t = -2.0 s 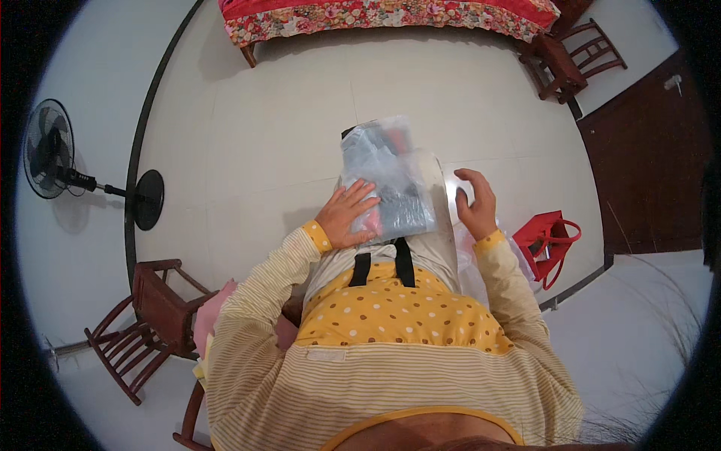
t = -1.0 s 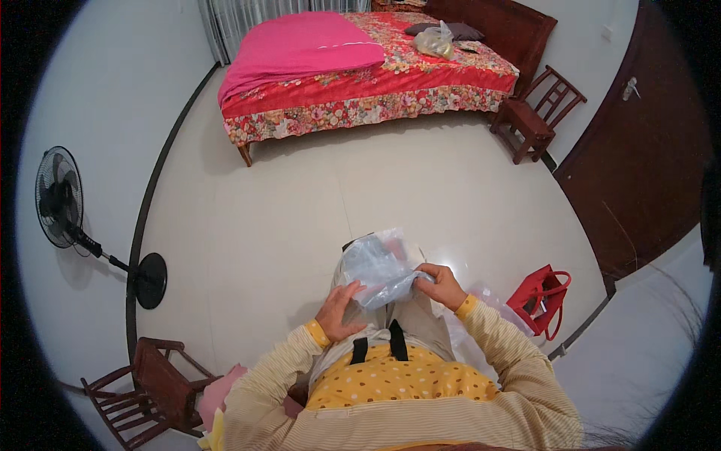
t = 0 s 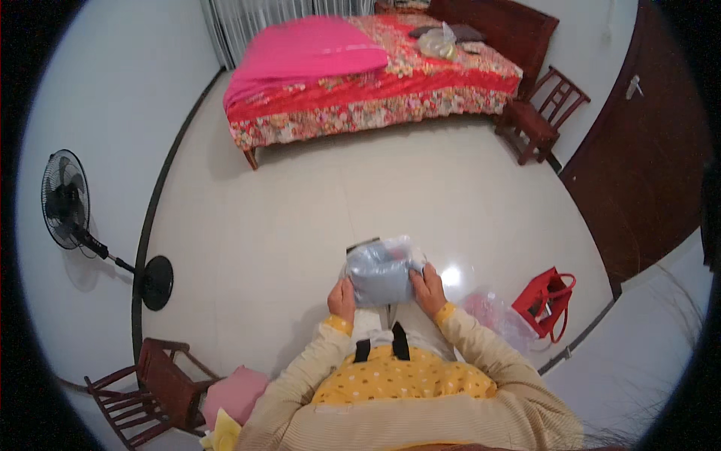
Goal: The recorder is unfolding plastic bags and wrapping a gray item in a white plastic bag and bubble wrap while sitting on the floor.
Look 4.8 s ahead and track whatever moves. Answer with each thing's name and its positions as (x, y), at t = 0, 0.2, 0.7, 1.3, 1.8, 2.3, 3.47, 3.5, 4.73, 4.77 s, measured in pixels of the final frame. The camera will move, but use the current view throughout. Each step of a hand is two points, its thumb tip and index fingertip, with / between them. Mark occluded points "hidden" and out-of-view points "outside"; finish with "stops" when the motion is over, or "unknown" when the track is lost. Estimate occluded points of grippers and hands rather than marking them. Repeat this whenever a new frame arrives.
blue-gray bundle of plastic bags: (383, 273) (383, 266) (381, 273) (386, 271) (383, 266) (383, 268) (404, 283) (402, 282) (372, 290) (365, 289)
large translucent white plastic bag: (466, 340) (466, 340) (466, 340) (466, 340) (466, 340) (466, 340) (466, 340) (466, 340) (422, 338) (420, 339)
left hand: (349, 277)/(353, 283) (344, 273)/(348, 275) (360, 274)/(352, 278) (381, 287)/(374, 262) (384, 301)/(389, 274) (370, 270)/(362, 256) (382, 296)/(373, 268) (384, 297)/(373, 265) (384, 310)/(387, 294) (369, 307)/(370, 291)
right hand: (413, 274)/(415, 268) (412, 265)/(417, 267) (409, 271)/(411, 267) (412, 273)/(418, 255) (405, 300)/(394, 272) (402, 269)/(404, 258) (402, 291)/(399, 276) (401, 293)/(398, 276) (481, 339)/(481, 339) (461, 338)/(460, 339)

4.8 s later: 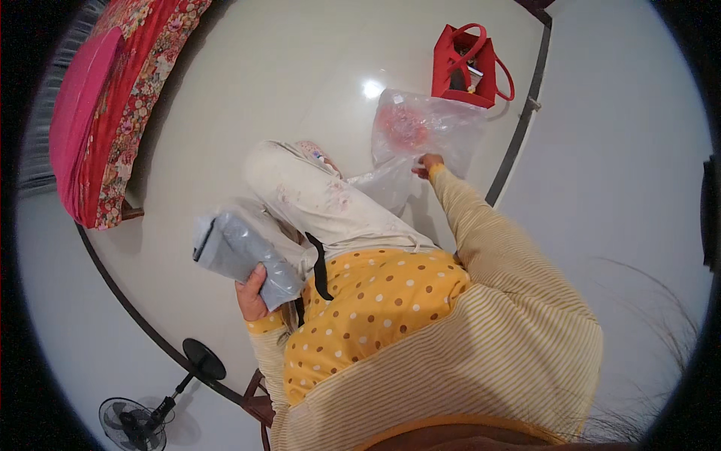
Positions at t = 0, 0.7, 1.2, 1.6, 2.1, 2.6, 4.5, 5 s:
blue-gray bundle of plastic bags: (246, 254) (223, 238) (200, 250) (200, 257) (200, 264) (199, 270) (219, 292) (234, 279)
large translucent white plastic bag: (385, 185) (386, 123) (272, 145) (222, 226) (223, 297) (266, 222) (255, 206) (273, 198)
left hand: (262, 268)/(255, 245) (231, 248)/(242, 217) (211, 264)/(207, 230) unknown
right hand: (418, 157)/(420, 158) (410, 95)/(405, 93) (375, 180)/(351, 166) (299, 292)/(271, 287) (300, 300)/(234, 314) (320, 202)/(301, 202) (339, 222)/(335, 217) (373, 201)/(369, 198)

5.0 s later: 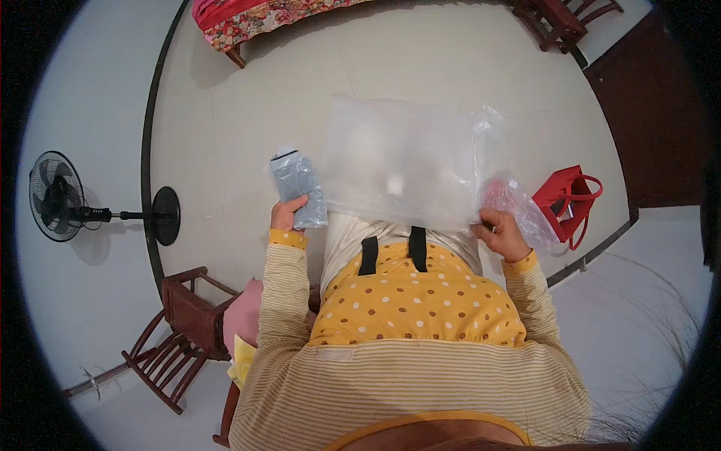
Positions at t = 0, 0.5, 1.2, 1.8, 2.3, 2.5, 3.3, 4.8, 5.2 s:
blue-gray bundle of plastic bags: (299, 187) (306, 196) (300, 206) (299, 209) (301, 211) (301, 209) (299, 211) (300, 211) (310, 223)
large translucent white plastic bag: (406, 163) (412, 173) (398, 177) (404, 175) (407, 177) (407, 173) (401, 166) (399, 164) (408, 174)
left hand: (305, 197)/(307, 187) (313, 206)/(314, 194) (307, 219)/(309, 206) (305, 222)/(306, 211) (306, 223)/(307, 211) (309, 222)/(310, 211) (305, 221)/(308, 212) (307, 221)/(310, 210) (317, 235)/(318, 220)
right hand: (477, 230)/(475, 226) (497, 166)/(483, 164) (485, 138)/(475, 145) (514, 155)/(502, 156) (504, 162)/(500, 160) (509, 161)/(504, 154) (481, 188)/(468, 187) (479, 215)/(480, 210) (504, 199)/(505, 176)

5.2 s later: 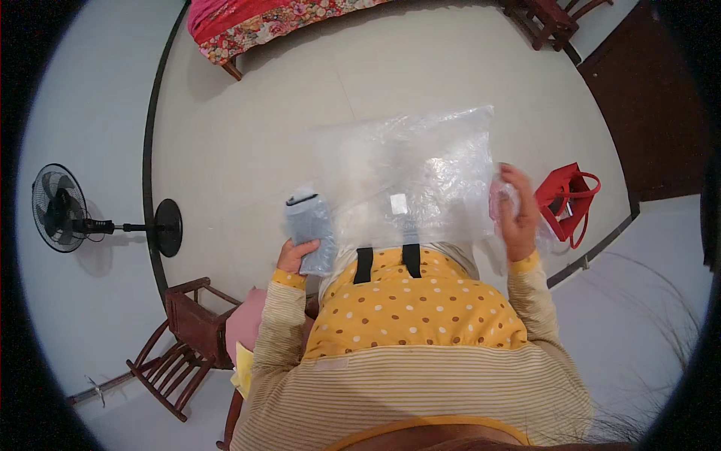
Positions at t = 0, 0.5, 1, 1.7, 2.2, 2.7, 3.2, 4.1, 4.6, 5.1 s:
blue-gray bundle of plastic bags: (310, 231) (249, 188) (296, 123) (274, 202) (316, 183) (318, 181) (302, 181) (399, 203) (398, 231) (396, 214)
large translucent white plastic bag: (403, 180) (386, 181) (382, 179) (394, 182) (401, 183) (398, 181) (391, 183) stops
left hand: (316, 243)/(317, 229) (257, 199)/(265, 186) (299, 130)/(297, 130) (282, 200)/(286, 194) (319, 191)/(325, 184) (321, 190)/(326, 184) (305, 190)/(307, 181) (386, 200)/(397, 191) (367, 193)/(392, 181) (391, 211)/(395, 187)
right hand: (499, 202)/(499, 179) (429, 208)/(419, 193) (432, 208)/(422, 192) unknown

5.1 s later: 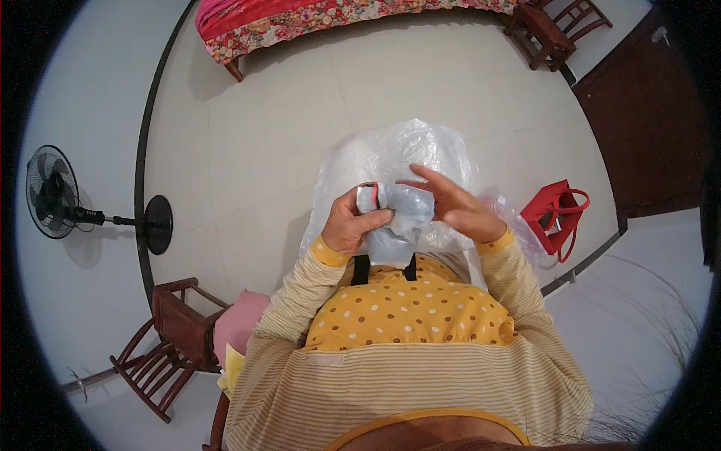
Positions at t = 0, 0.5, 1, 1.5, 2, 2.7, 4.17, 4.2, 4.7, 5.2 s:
blue-gray bundle of plastic bags: (394, 220) (398, 220) (399, 243) (411, 246) (399, 209) (400, 200) (378, 127) (381, 129) (364, 90) (312, 52)
large translucent white plastic bag: (392, 189) (392, 189) (392, 189) (392, 189) (392, 189) (392, 189) (403, 193) (406, 194) (401, 167) (424, 49)
left hand: (390, 216)/(393, 194) (392, 218)/(400, 203) (386, 203)/(409, 221) (404, 252)/(419, 236) (399, 220)/(399, 201) (414, 215)/(402, 186) (394, 124)/(394, 121) (392, 129)/(393, 126) (380, 92)/(385, 88) (327, 44)/(333, 32)
right hand: (444, 220)/(415, 166) (421, 212)/(411, 196) (416, 236)/(407, 224) (419, 234)/(403, 212) (420, 214)/(404, 174) (400, 211)/(394, 178) (419, 253)/(411, 255) (417, 254)/(410, 255) (419, 224)/(411, 225) (489, 97)/(482, 93)

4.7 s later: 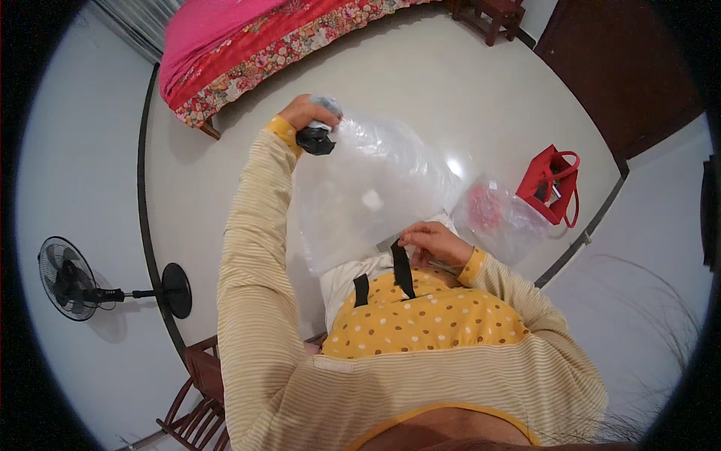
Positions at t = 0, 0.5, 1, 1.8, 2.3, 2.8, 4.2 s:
blue-gray bundle of plastic bags: (319, 127) (258, 110) (309, 252) (321, 277) (325, 279) (371, 235) (327, 230)
large translucent white plastic bag: (374, 189) (357, 73) (377, 189) (375, 217) (374, 219) stops
left hand: (334, 125)/(338, 119) (268, 99)/(271, 85) (319, 244)/(316, 235) (330, 270)/(329, 252) (335, 275)/(333, 256) (376, 227)/(368, 201) (318, 219)/(308, 208)
right hand: (407, 238)/(401, 240) (438, 96)/(429, 94) (437, 206)/(436, 208) (444, 211)/(446, 218) (377, 225)/(365, 199) (379, 221)/(369, 196) (412, 187)/(418, 165)

